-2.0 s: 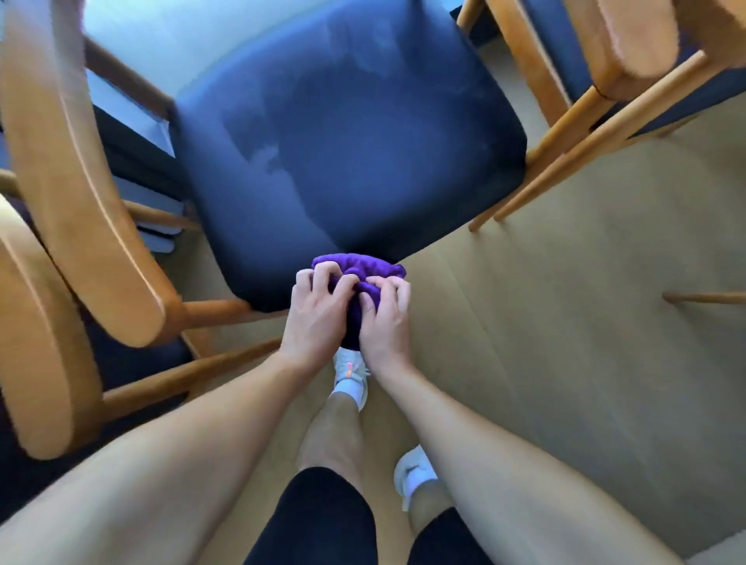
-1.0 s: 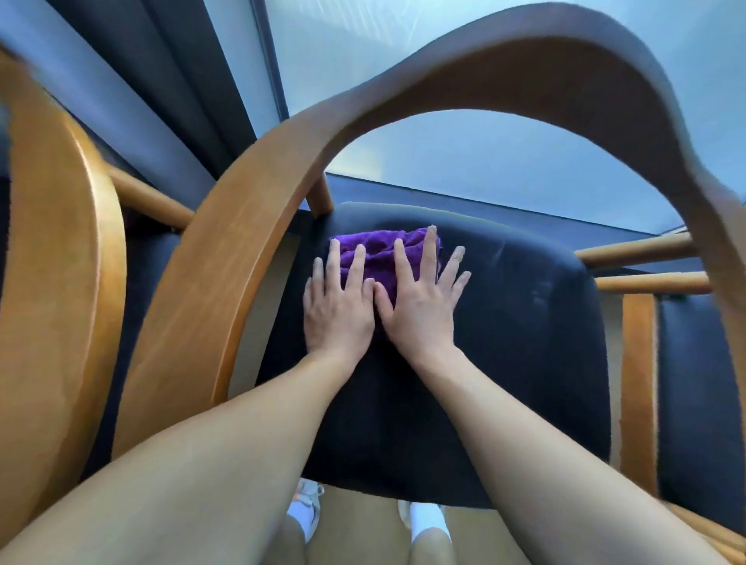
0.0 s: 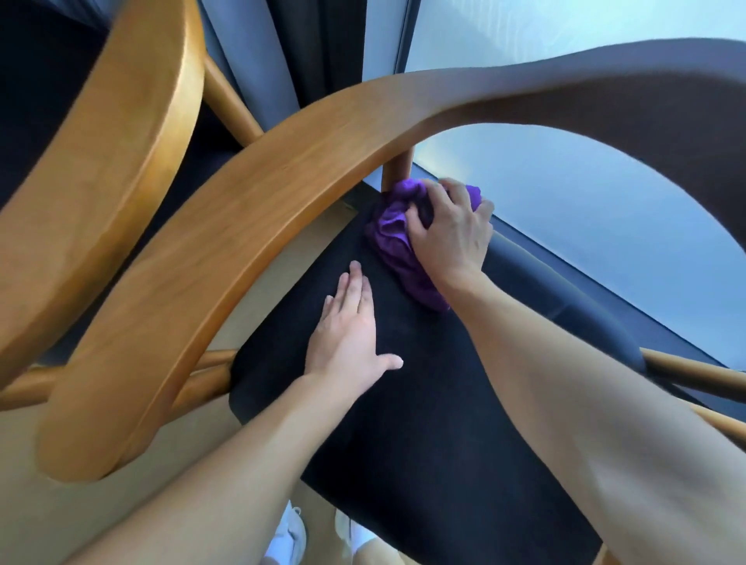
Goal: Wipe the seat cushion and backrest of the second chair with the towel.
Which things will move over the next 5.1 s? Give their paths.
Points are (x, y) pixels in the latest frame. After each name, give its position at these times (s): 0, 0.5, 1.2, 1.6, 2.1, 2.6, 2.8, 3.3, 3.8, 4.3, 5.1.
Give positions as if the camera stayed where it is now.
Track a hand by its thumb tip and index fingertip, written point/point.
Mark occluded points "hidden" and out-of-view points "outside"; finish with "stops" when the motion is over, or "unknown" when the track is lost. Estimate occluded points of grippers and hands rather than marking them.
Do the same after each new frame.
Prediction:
purple towel: (417, 239) (415, 263) (403, 252) (342, 302) (325, 374) (348, 387) (348, 392) (362, 427) (363, 366) (355, 345) (364, 269)
left hand: (403, 348)/(361, 268) (400, 353)/(362, 271) (395, 359)/(349, 291) (351, 407)/(300, 340) (284, 360)/(281, 350) (328, 353)/(304, 358) (330, 352)/(295, 370) (354, 409)/(337, 398) (351, 339)/(333, 297) (383, 322)/(369, 299) (399, 212)/(380, 190)
right hand: (407, 200)/(419, 185) (400, 265)/(422, 244) (384, 251)/(406, 218) (321, 322)/(342, 289) (350, 338)/(337, 343) (370, 363)/(380, 357) (387, 373)/(378, 360) (384, 413)/(379, 392) (414, 331)/(415, 285) (430, 299)/(420, 262) (417, 295)/(418, 262)

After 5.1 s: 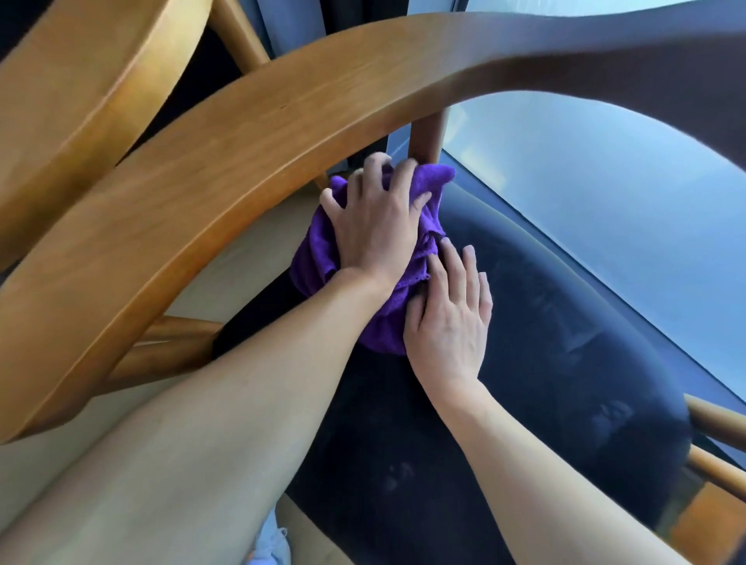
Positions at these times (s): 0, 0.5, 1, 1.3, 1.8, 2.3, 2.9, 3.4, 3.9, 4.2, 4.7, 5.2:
purple towel: (375, 254) (359, 270) (283, 356) (273, 392) (308, 482) (360, 546) (378, 431) (377, 395) (366, 378) (417, 473) (324, 314) (372, 390)
left hand: (423, 195)/(406, 168) (386, 227)/(371, 203) (291, 339)/(278, 309) (286, 380)/(274, 352) (323, 473)/(306, 442) (313, 538)/(320, 472) (279, 431)/(271, 382) (294, 422)/(283, 394) (291, 414)/(285, 388) stops
right hand: (429, 291)/(436, 255) (428, 297)/(432, 246) (363, 330)/(345, 281) (356, 381)/(347, 336) (367, 388)/(342, 354) (373, 486)/(379, 490) (310, 460)/(345, 389) (327, 391)/(343, 359) (315, 376)/(334, 347) (374, 483)/(380, 445) (269, 320)/(279, 286) (330, 405)/(339, 370)

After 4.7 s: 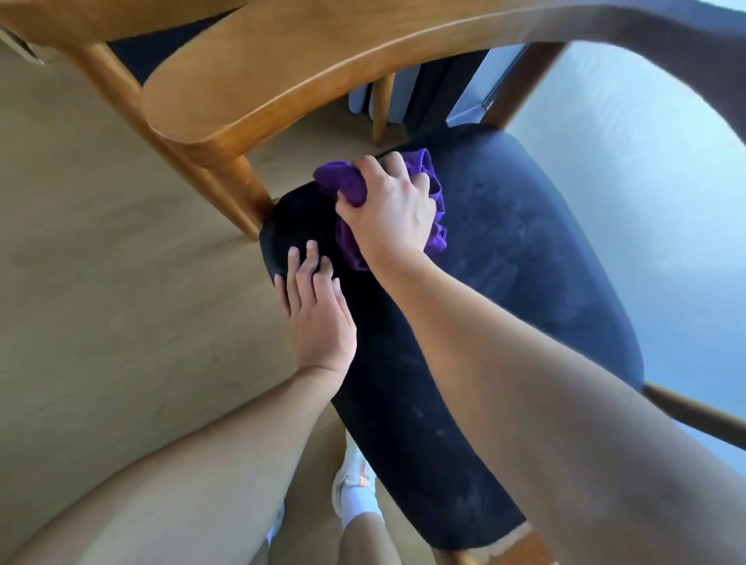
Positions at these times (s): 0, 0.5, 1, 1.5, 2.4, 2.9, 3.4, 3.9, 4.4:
purple towel: (387, 204) (408, 281) (430, 390) (473, 345) (536, 222) (523, 228) (456, 286) (597, 329) (563, 342)
left hand: (327, 278)/(323, 262) (330, 281)/(323, 262) (429, 338)/(384, 340) (500, 317)/(476, 281) (537, 211)/(550, 197) (533, 214)/(522, 208) (455, 278)/(434, 279) (600, 317)/(613, 304) (576, 322)/(573, 307)
right hand: (341, 191)/(357, 166) (369, 281)/(384, 256) (463, 341)/(479, 329) (545, 320)/(529, 337) (556, 213)/(577, 206) (541, 220)/(546, 235) (458, 291)/(448, 308) (618, 334)/(642, 330) (584, 336)/(591, 340)

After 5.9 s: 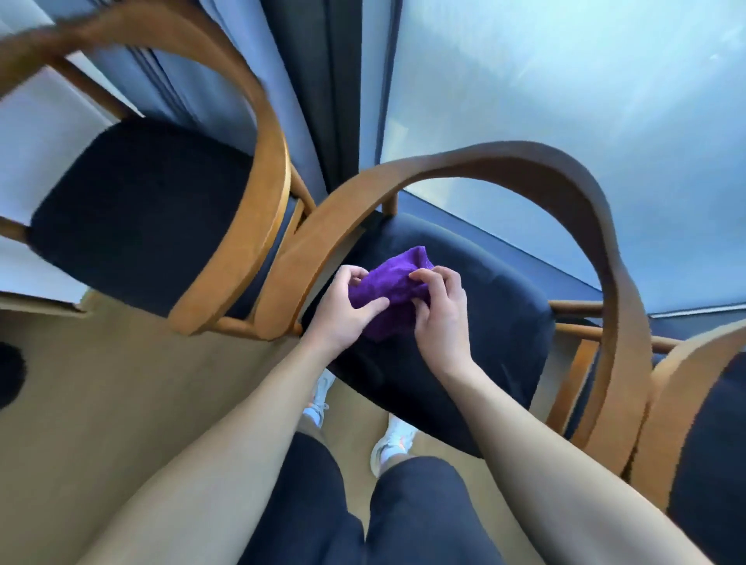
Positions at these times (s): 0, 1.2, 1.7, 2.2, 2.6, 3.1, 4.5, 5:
purple towel: (393, 291) (290, 255) (329, 221) (298, 267) (370, 187) (497, 158) (529, 165) (422, 168)
left hand: (391, 300)/(372, 279) (290, 306)/(255, 287) (312, 263)/(294, 228) (294, 324)/(251, 296) (351, 225)/(330, 187) (459, 161)/(459, 136) (524, 173)/(525, 140) (408, 191)/(387, 152)
right hand: (423, 303)/(413, 277) (306, 292)/(266, 262) (348, 257)/(316, 214) (308, 303)/(267, 272) (373, 210)/(352, 176) (485, 167)/(480, 137) (524, 177)/(541, 141) (409, 190)/(404, 152)

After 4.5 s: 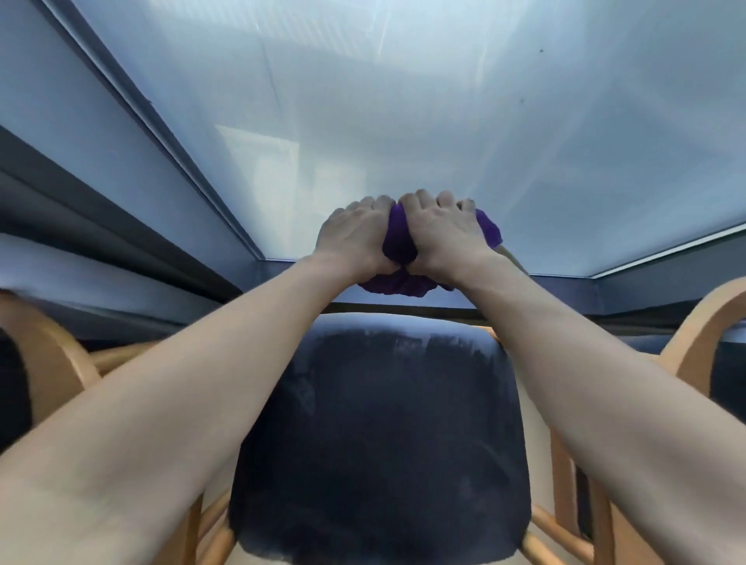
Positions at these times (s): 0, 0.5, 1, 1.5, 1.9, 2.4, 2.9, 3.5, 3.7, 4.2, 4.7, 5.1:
purple towel: (406, 245) (282, 296) (172, 455) (159, 528) (198, 385) (346, 248) (509, 293) (597, 416) (621, 486) outside (626, 523) (574, 361)
left hand: (404, 260)/(388, 215) (278, 330)/(228, 296) (214, 511)/(108, 523) outside (228, 441)/(127, 431) (335, 290)/(304, 241) (497, 306)/(515, 247) (583, 403)/(617, 379) (589, 475)/(639, 459) outside (619, 480)/(657, 484) (570, 323)/(574, 315)
right hand: (408, 261)/(408, 210) (279, 328)/(250, 285) (190, 501)/(120, 486) outside (211, 423)/(153, 397) (334, 260)/(324, 229) (503, 300)/(536, 257) (611, 434)/(637, 405) (609, 512)/(662, 494) outside (647, 544)/(649, 511) (561, 358)/(592, 336)

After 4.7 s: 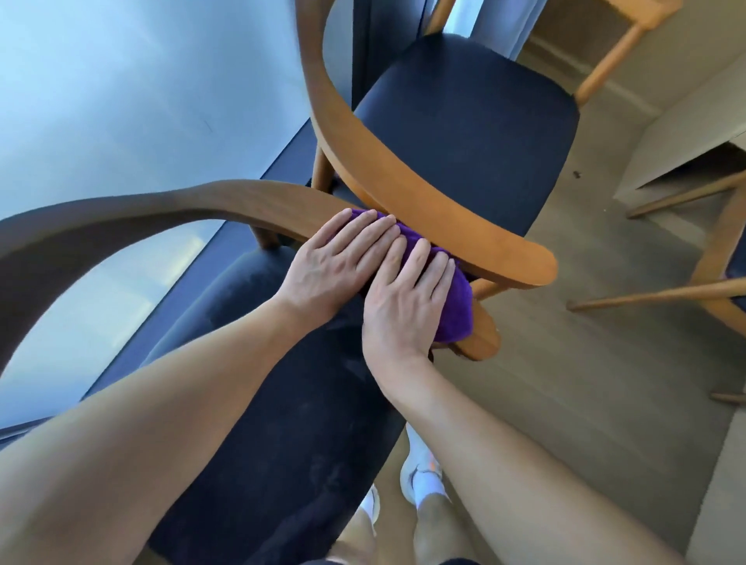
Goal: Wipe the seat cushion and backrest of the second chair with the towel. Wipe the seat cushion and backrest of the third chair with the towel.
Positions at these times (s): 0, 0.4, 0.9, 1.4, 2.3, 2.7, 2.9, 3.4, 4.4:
purple towel: (402, 274) (268, 208) (29, 267) outside hidden hidden hidden hidden hidden
left hand: (372, 251)/(389, 223) (220, 187)/(222, 176) (12, 277)/outside outside unknown
right hand: (411, 274)/(411, 244) (261, 217)/(254, 174) (30, 280)/outside outside unknown

